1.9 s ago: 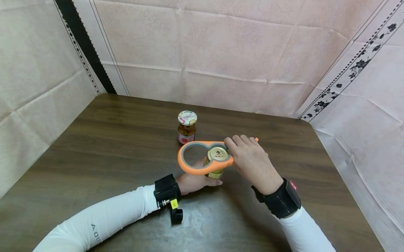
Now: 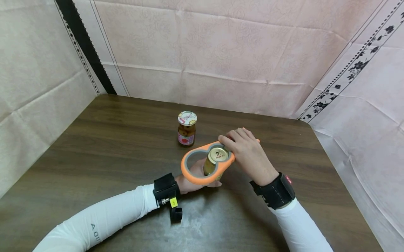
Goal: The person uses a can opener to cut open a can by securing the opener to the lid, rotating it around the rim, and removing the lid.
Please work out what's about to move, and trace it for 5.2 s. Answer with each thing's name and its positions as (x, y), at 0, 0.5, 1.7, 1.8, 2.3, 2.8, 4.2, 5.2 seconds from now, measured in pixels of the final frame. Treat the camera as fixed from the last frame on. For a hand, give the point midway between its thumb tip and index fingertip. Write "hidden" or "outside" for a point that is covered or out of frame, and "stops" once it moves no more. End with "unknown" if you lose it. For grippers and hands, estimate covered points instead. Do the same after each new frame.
right hand: (224, 144) (222, 143) (218, 141) (219, 141) (217, 140) stops

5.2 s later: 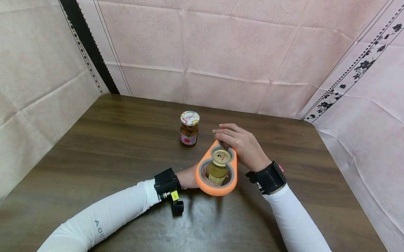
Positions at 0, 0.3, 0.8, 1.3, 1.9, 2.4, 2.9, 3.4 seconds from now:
orange and gray jar opener: (220, 160) (219, 159) (219, 157) (217, 155) (217, 153) (219, 151) (221, 149) (221, 149)
gold jar lid with white underside: (221, 156) (221, 156) (220, 154) (219, 152) (220, 150) (221, 149) (224, 146) (224, 147)
left hand: (225, 163) (225, 165) (225, 168) (223, 178) (223, 180) (223, 180) (223, 179) (223, 176)
right hand: (217, 138) (219, 139) (220, 140) (219, 142) (221, 142) (223, 141) (227, 139) (229, 137)

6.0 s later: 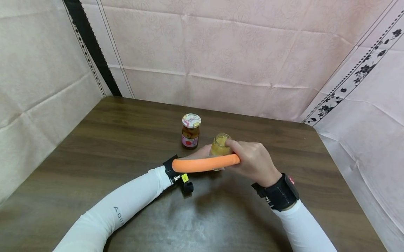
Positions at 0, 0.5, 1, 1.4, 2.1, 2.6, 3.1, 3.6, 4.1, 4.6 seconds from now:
orange and gray jar opener: (215, 162) (211, 165) (211, 171) (212, 175) (212, 183) (212, 185) (210, 187) (208, 186) stops
right hand: (225, 154) (222, 157) (222, 163) (222, 169) (223, 178) (224, 179) (223, 181) stops

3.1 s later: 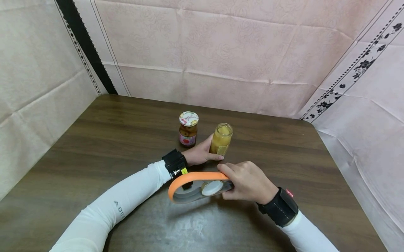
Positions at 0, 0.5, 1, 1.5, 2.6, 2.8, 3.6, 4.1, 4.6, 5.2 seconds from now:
gold jar lid with white underside: (212, 188) (210, 185) (208, 184) (209, 184) (206, 186) (206, 187) (208, 186) (208, 186) (207, 186) (202, 185)
left hand: (223, 145) (222, 145) (222, 145) (221, 145) (220, 144) (219, 143) (218, 143) (217, 143) (213, 146) (211, 148)

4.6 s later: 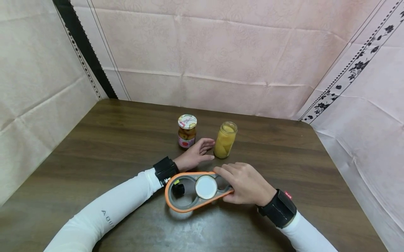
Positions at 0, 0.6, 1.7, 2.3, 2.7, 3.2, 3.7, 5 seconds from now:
orange and gray jar opener: (204, 188) (200, 188) (197, 177) (197, 177) (198, 179) (199, 183) stops
gold jar lid with white underside: (206, 187) (201, 186) (198, 177) (199, 176) (199, 178) (200, 180) stops
left hand: (212, 148) (210, 150) (192, 154) stops
right hand: (216, 183) (219, 189) (213, 190) (214, 189) (215, 192) stops

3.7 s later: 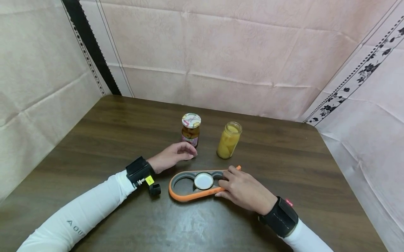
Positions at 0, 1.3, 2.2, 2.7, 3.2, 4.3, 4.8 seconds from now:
left hand: (193, 153) (193, 154) (192, 152) (188, 149) (182, 145) (180, 135) (185, 135)
right hand: (218, 194) (218, 195) (220, 189) (223, 182) (217, 177) (216, 184) (217, 185)

